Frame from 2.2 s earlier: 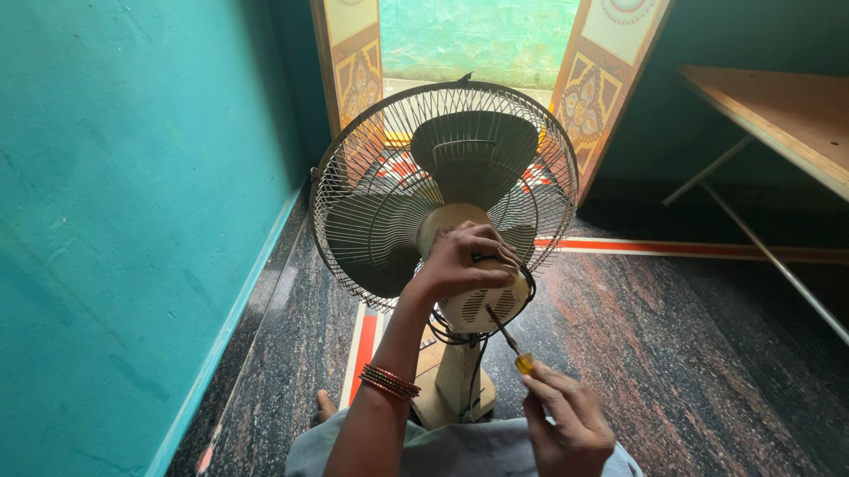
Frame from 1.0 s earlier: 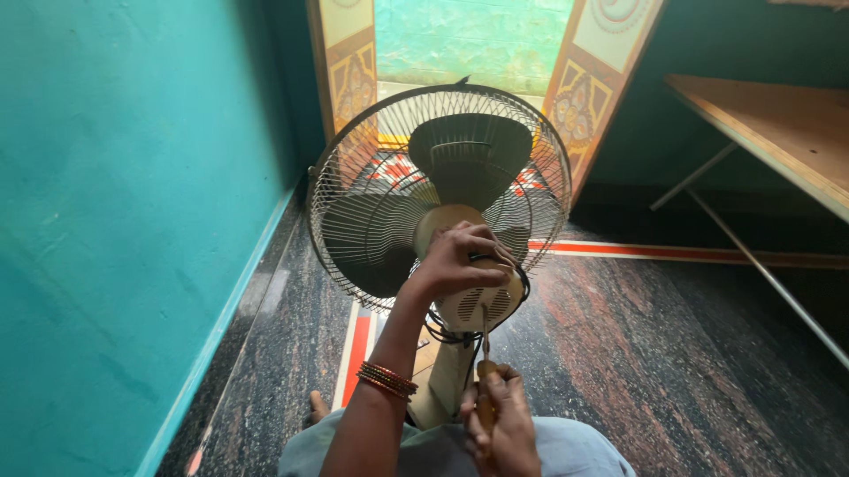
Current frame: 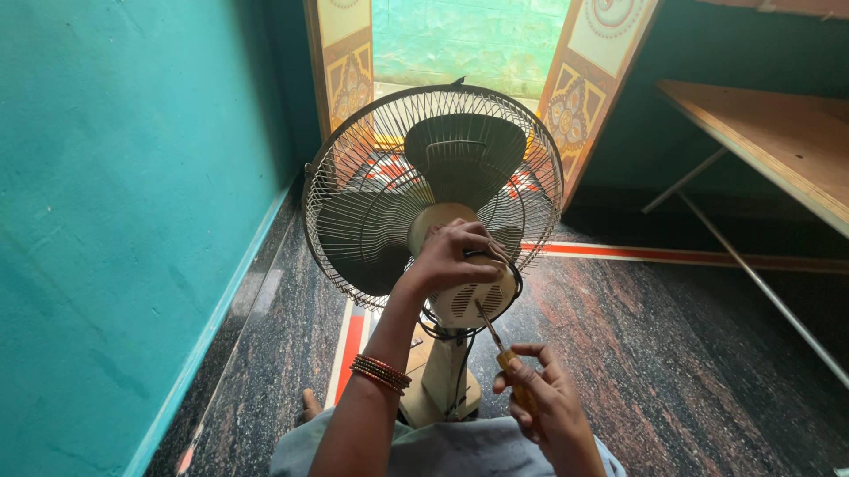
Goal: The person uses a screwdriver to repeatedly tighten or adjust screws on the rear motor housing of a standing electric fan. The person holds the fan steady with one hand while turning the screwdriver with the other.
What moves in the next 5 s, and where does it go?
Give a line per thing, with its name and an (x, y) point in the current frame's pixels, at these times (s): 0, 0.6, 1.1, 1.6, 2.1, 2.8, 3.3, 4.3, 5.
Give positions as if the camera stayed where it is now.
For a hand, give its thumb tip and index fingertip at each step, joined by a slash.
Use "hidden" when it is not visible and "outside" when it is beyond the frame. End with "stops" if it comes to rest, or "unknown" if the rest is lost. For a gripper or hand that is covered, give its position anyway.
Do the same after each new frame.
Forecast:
yellow-handled screwdriver: (507, 359) (520, 360) (515, 359) (512, 359) (506, 359) (481, 364) (521, 363) (538, 358) (538, 361)
right hand: (518, 361)/(513, 354) (523, 372)/(521, 355) (512, 375)/(512, 353) (511, 374)/(512, 353) (499, 372)/(505, 346) (491, 372)/(482, 366) (540, 367)/(531, 373) (553, 362)/(546, 367) (553, 365)/(545, 370)

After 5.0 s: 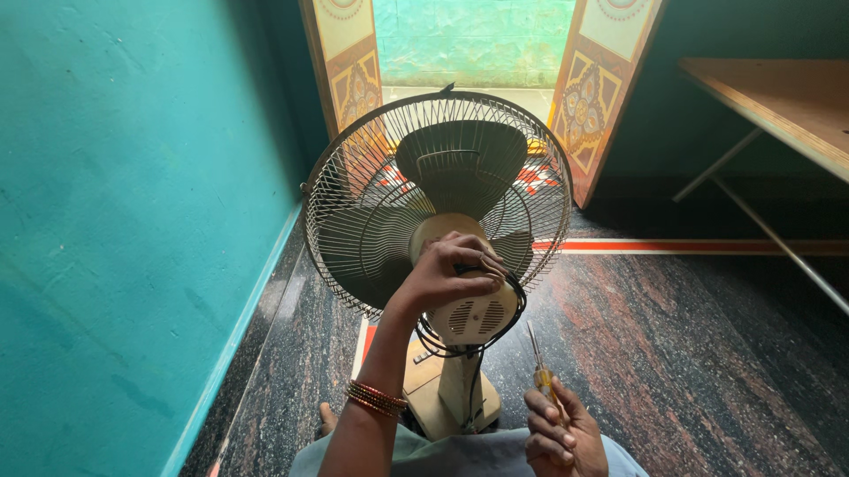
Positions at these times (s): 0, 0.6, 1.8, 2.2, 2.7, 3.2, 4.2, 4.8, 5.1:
yellow-handled screwdriver: (544, 378) (506, 395) (496, 384) (494, 383) (498, 381) (540, 385) (534, 404) (544, 427) (535, 448)
right hand: (560, 382)/(552, 388) (504, 408)/(502, 380) (500, 386)/(493, 375) (491, 388)/(493, 372) (512, 374)/(484, 361) (561, 380)/(522, 374) (561, 411)/(535, 387) (593, 409)/(545, 413) (588, 421)/(519, 406)

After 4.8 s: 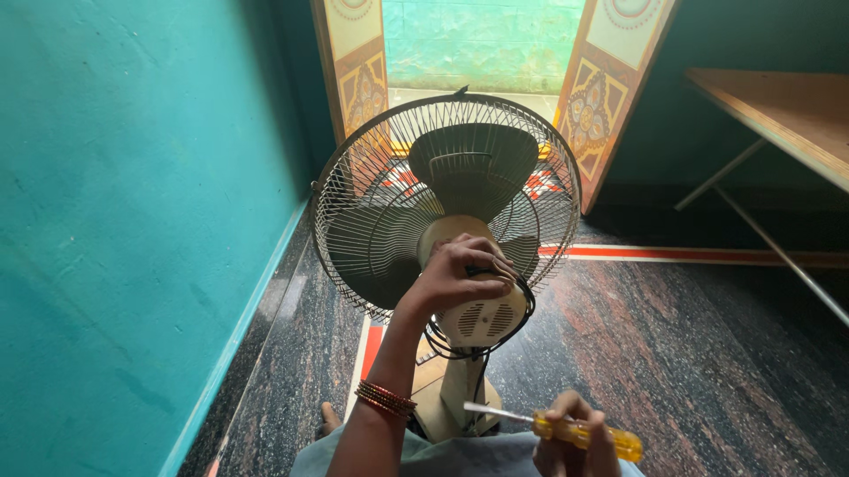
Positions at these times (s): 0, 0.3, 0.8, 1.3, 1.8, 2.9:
yellow-handled screwdriver: (552, 428) (541, 449) (543, 415) (551, 410) (517, 396) (510, 391)
right hand: (601, 411)/(553, 414) (595, 423)/(525, 407) (530, 414)/(536, 391) (540, 404)/(543, 385) (500, 396)/(511, 366) (489, 382)/(501, 356)

